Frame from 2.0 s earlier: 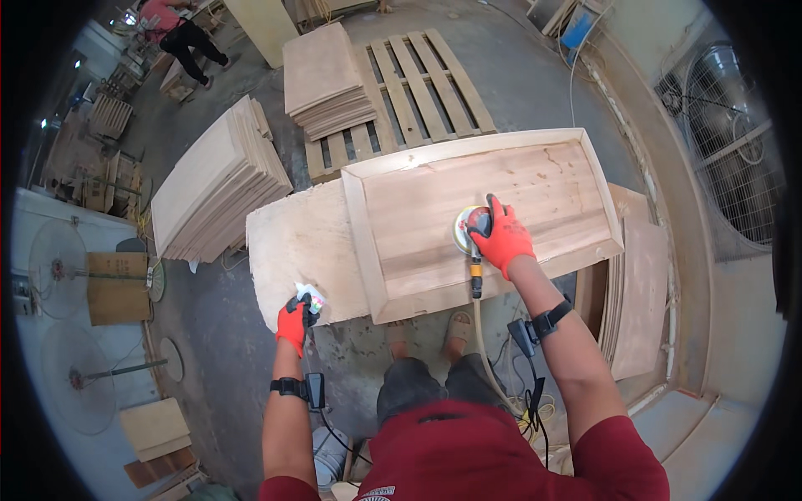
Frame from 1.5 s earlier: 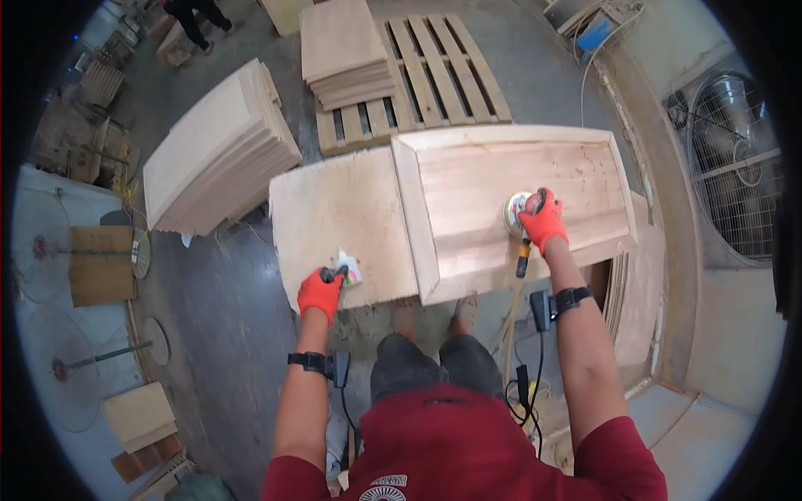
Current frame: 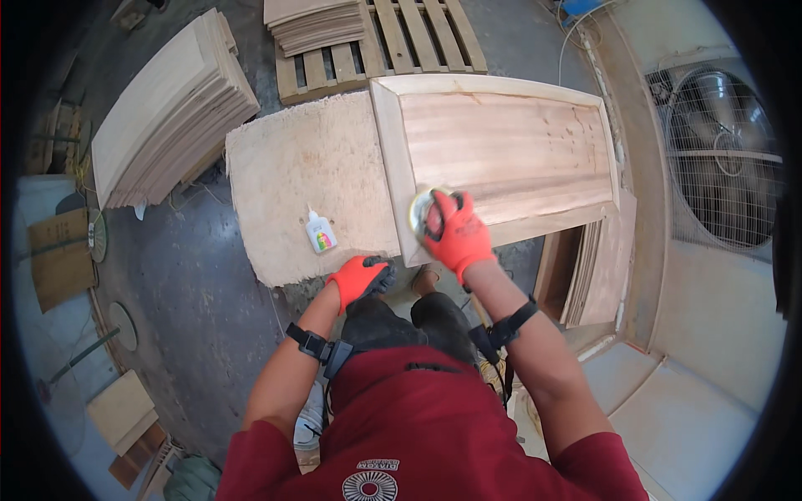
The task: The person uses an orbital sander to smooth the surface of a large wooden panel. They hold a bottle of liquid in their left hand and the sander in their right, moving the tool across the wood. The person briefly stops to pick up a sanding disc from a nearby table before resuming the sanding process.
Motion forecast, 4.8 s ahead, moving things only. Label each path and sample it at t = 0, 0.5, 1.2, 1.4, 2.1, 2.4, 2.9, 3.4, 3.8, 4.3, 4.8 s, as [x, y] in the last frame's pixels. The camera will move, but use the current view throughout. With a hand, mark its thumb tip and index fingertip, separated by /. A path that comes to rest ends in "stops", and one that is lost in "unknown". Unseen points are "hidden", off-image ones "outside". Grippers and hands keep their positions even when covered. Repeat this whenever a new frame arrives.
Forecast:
red and silver orbital sander: [430, 217] [411, 152] [386, 82] [426, 82] [460, 80] [478, 84] [481, 94] [531, 91] [577, 96] [606, 119] [617, 196]
left hand: [386, 263]/[392, 269] [399, 247]/[392, 252] [404, 247]/[391, 251] [404, 248]/[390, 253] [395, 249]/[384, 255] [393, 249]/[385, 256] [389, 247]/[381, 256] [377, 253]/[373, 258] [368, 256]/[368, 258] [350, 266]/[354, 266] [352, 251]/[357, 253]
right hand: [430, 236]/[437, 194] [412, 163]/[413, 126] [387, 88]/[392, 56] [421, 88]/[431, 58] [457, 85]/[471, 58] [475, 88]/[483, 62] [482, 104]/[481, 74] [530, 95]/[534, 77] [575, 99]/[584, 83] [602, 119]/[614, 107] [612, 199]/[628, 190]

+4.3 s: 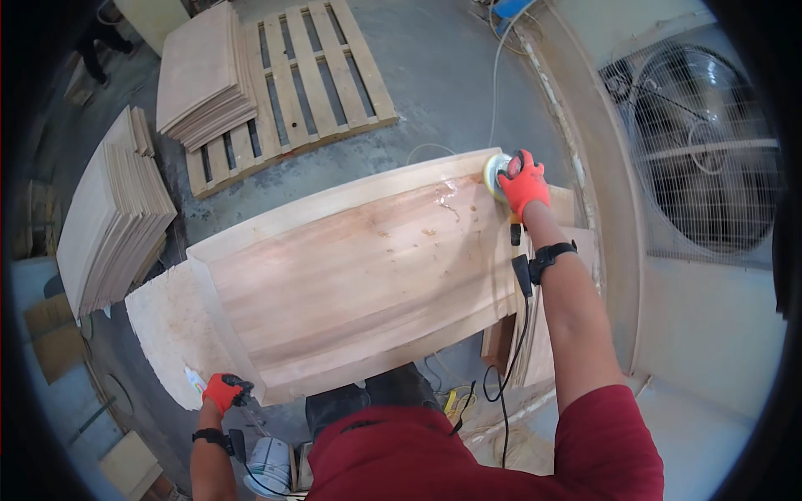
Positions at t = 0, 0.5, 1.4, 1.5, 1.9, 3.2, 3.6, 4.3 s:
red and silver orbital sander: [505, 177] [530, 275] [352, 355] [306, 364] [325, 355] [510, 225] [472, 202] [386, 219]
left hand: [240, 387]/[245, 385] [237, 377]/[243, 377] [251, 363]/[252, 377] [250, 362]/[250, 376] [247, 356]/[248, 371] [238, 357]/[241, 367] [235, 367]/[237, 374] [242, 368]/[243, 376]
right hand: [501, 177]/[522, 151] [525, 278]/[550, 260] [347, 364]/[355, 332] [308, 378]/[304, 346] [329, 371]/[322, 338] [502, 230]/[520, 202] [467, 212]/[483, 179] [387, 229]/[381, 192]

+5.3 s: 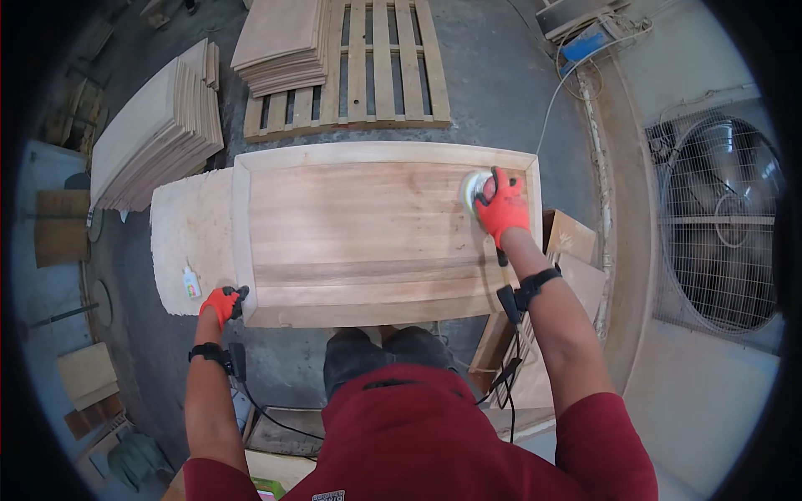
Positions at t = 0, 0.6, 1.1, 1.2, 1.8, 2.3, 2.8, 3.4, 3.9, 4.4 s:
red and silver orbital sander: [482, 193] [407, 188] [328, 164] [374, 150] [532, 260] [345, 302] [213, 367] [228, 470] [219, 465] [194, 405]
light blue sanding disc: hidden hidden hidden hidden hidden hidden hidden [262, 434] [249, 441] [210, 356]
left hand: [238, 293]/[236, 304] [251, 297]/[234, 305] [258, 291]/[239, 310] [254, 293]/[236, 310] [251, 287]/[231, 295] [246, 338]/[239, 326] [255, 438]/[257, 430] [240, 487]/[234, 466] [240, 480]/[246, 474] outside/[250, 500]
right hand: [481, 200]/[496, 170] [407, 200]/[414, 168] [327, 175]/[325, 146] [371, 158]/[375, 129] [525, 264]/[549, 242] [342, 312]/[347, 276] [219, 376]/[200, 341] [239, 467]/[208, 464] [228, 467]/[196, 452] [176, 403]/[177, 392]

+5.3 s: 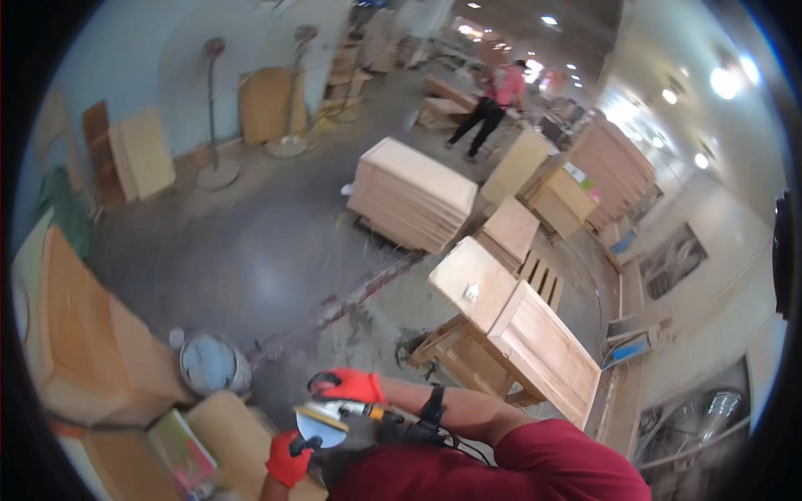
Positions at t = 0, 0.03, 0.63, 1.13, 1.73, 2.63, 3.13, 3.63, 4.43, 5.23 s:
red and silver orbital sander: [328, 406] [332, 406] [411, 376] [384, 384] [369, 395] [369, 407] [366, 413] [371, 413] [374, 421] [381, 427]
light blue sanding disc: [320, 431] [318, 432] [208, 381] [205, 359] stops
left hand: [310, 441]/[307, 430] [308, 450]/[303, 439] [236, 427]/[236, 434] outside outside outside outside stops
right hand: [326, 394]/[317, 379] [331, 394]/[320, 381] [404, 360]/[395, 362] [373, 372]/[369, 372] [352, 385]/[353, 381] [352, 399]/[355, 392] [350, 405]/[349, 398] [356, 405]/[354, 398] [359, 414]/[356, 405] [368, 421]/[364, 410]

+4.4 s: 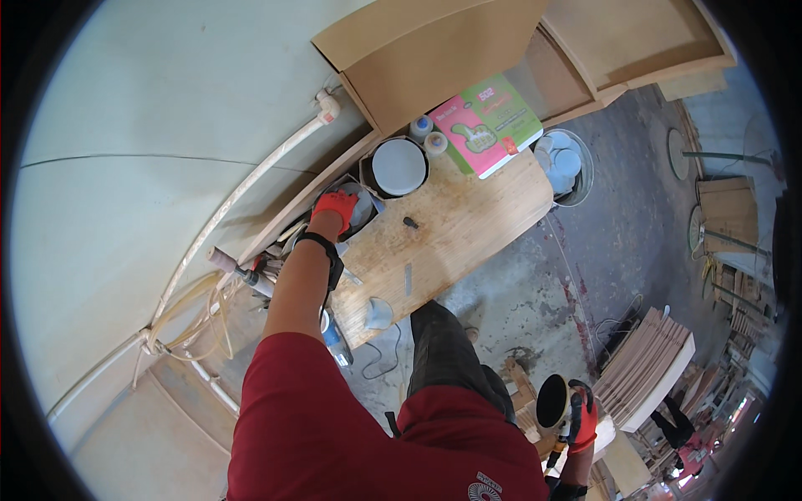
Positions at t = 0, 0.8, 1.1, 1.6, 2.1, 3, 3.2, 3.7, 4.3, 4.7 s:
red and silver orbital sander: [560, 406] [551, 410] [549, 408] [545, 409] [538, 414] [535, 411] [531, 422] [509, 490] [513, 496] [535, 495]
light blue sanding disc: [353, 203] [355, 200] [354, 201] [352, 202] [354, 202] [393, 227] [506, 324] [529, 481] [541, 499] [557, 494]
left hand: [344, 228]/[354, 197] [347, 225]/[352, 198] [345, 222]/[351, 199] [347, 221]/[349, 206] [349, 225]/[351, 204] [367, 221]/[363, 204] [475, 291]/[478, 283] [536, 456]/[532, 449] [535, 486]/[516, 486] [551, 481]/[534, 484]
right hand: [575, 397]/[574, 386] [564, 402]/[565, 390] [564, 400]/[564, 387] [561, 401]/[562, 388] [553, 405]/[553, 393] [545, 405]/[545, 391] [545, 421]/[548, 400] [506, 495]/[522, 481] [511, 499]/[517, 493] [529, 495]/outside

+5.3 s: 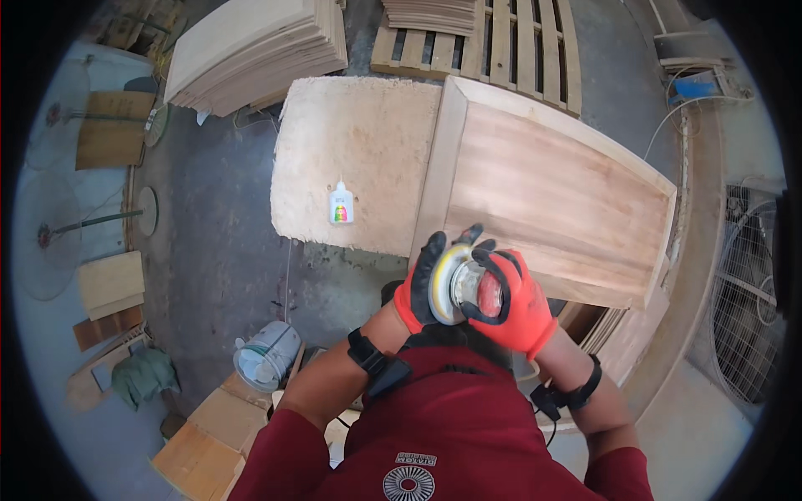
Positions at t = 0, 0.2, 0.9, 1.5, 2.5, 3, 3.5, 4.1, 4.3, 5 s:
red and silver orbital sander: [472, 287] [487, 265] [464, 255] [466, 194] [462, 85] [529, 119] [502, 106] [632, 164] [648, 175] [651, 173]
light blue sanding disc: [436, 284] [469, 256] hidden hidden hidden hidden hidden hidden hidden hidden
left hand: [436, 233]/[481, 233] [406, 264]/[437, 266] [381, 241]/[415, 249] [384, 242]/[418, 254] [408, 276]/[406, 284] [411, 271]/[407, 283] [434, 224]/[420, 191] [431, 213]/[419, 174] [427, 211]/[421, 171] [408, 215]/[400, 181]
right hand: [471, 312]/[485, 253] [487, 288]/[499, 243] [465, 274]/[455, 243] [470, 210]/[468, 170] [462, 96]/[472, 64] [524, 123]/[545, 94] [508, 116]/[518, 88] [627, 168]/[644, 152] [645, 178]/[661, 165] [651, 178]/[665, 167]

